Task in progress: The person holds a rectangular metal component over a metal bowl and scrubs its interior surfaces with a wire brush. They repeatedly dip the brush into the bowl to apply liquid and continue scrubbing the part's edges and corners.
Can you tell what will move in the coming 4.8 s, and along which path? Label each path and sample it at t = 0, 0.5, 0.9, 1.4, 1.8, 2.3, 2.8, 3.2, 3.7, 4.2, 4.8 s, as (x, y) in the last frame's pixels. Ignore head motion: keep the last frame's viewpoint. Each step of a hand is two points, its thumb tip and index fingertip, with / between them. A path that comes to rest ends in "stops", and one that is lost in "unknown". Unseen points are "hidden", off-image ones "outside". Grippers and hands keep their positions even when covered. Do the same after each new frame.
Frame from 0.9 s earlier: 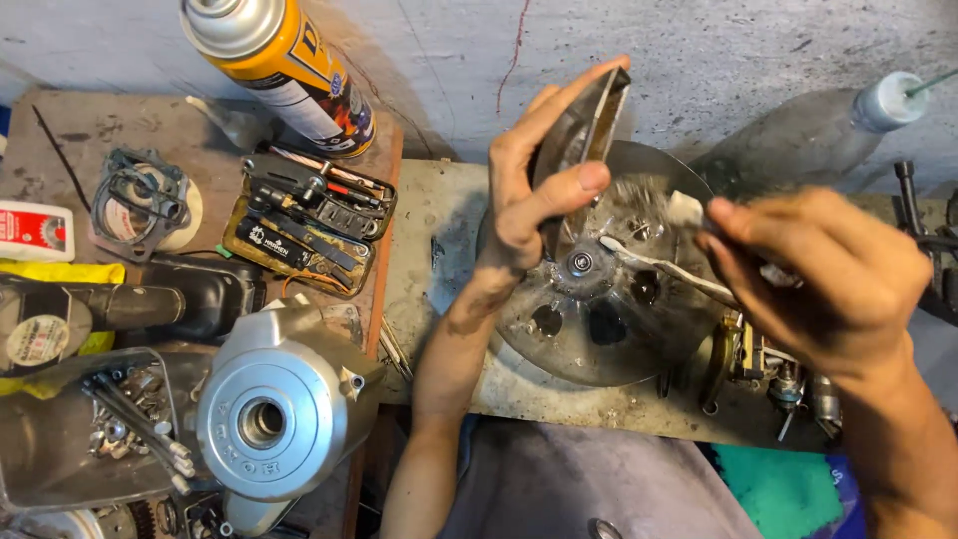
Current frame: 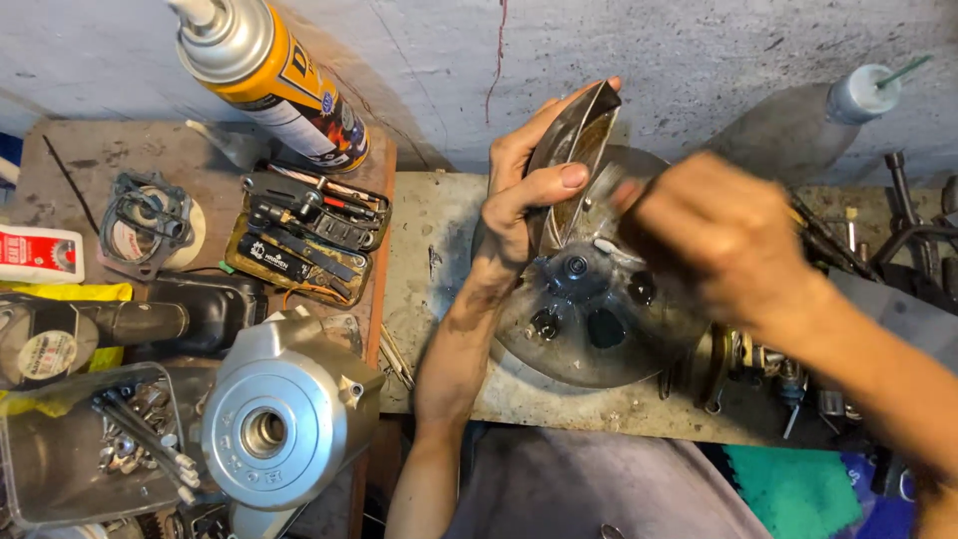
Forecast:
rectangular curved metal cover: (575, 162) (574, 153) (568, 156) (536, 154) (474, 128) (499, 168) (539, 177) (507, 174) (516, 167) (525, 162) (537, 163)
wire brush with pale handle: (608, 186) (606, 175) (630, 129) (629, 138) (627, 201) (625, 268) (586, 212) (561, 237) (590, 224) (584, 188) (570, 237)
left hand: (574, 176)/(604, 94) (574, 155)/(603, 78) (544, 154)/(596, 89) (495, 145)/(552, 78) (407, 149)/(468, 43) (447, 214)/(503, 89) (483, 209)/(559, 118) (452, 205)/(517, 111) (489, 215)/(534, 116) (495, 204)/(539, 109) (485, 169)/(562, 100)
right hand: (637, 215)/(640, 196) (636, 203)/(633, 177) (637, 180)/(653, 180) (650, 169)/(672, 167) (653, 317)/(614, 288) (647, 290)/(646, 265) (589, 227)/(604, 237) (581, 248)/(601, 269) (583, 231)/(616, 253) (590, 231)/(619, 235) (589, 275)/(604, 250)

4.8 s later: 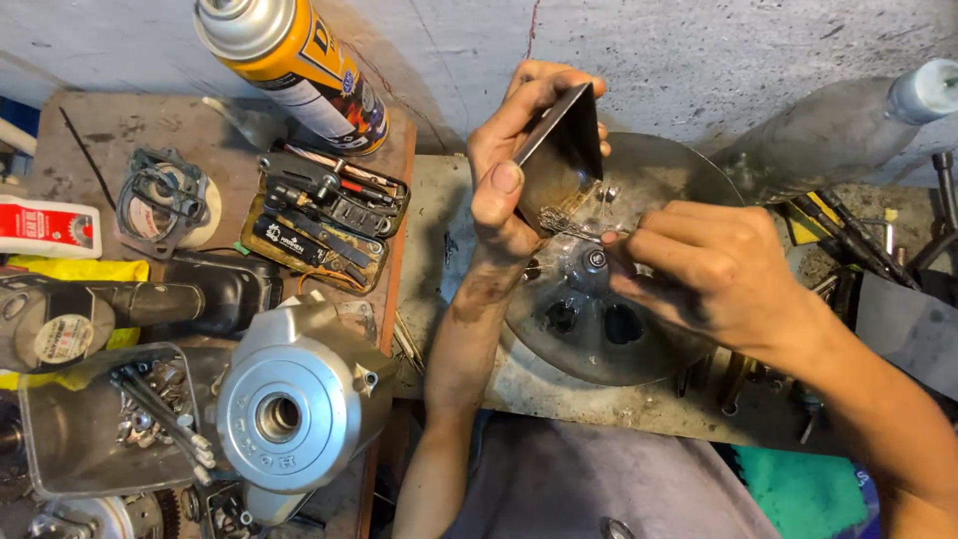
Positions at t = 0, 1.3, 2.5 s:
rectangular curved metal cover: (560, 159) (551, 138) (571, 162)
wire brush with pale handle: (590, 237) (599, 210) (609, 163)
left hand: (506, 166)/(587, 92) (529, 147)/(559, 83) (540, 92)/(595, 71)
right hand: (608, 277)/(626, 252) (611, 240)/(638, 244) (634, 187)/(643, 160)

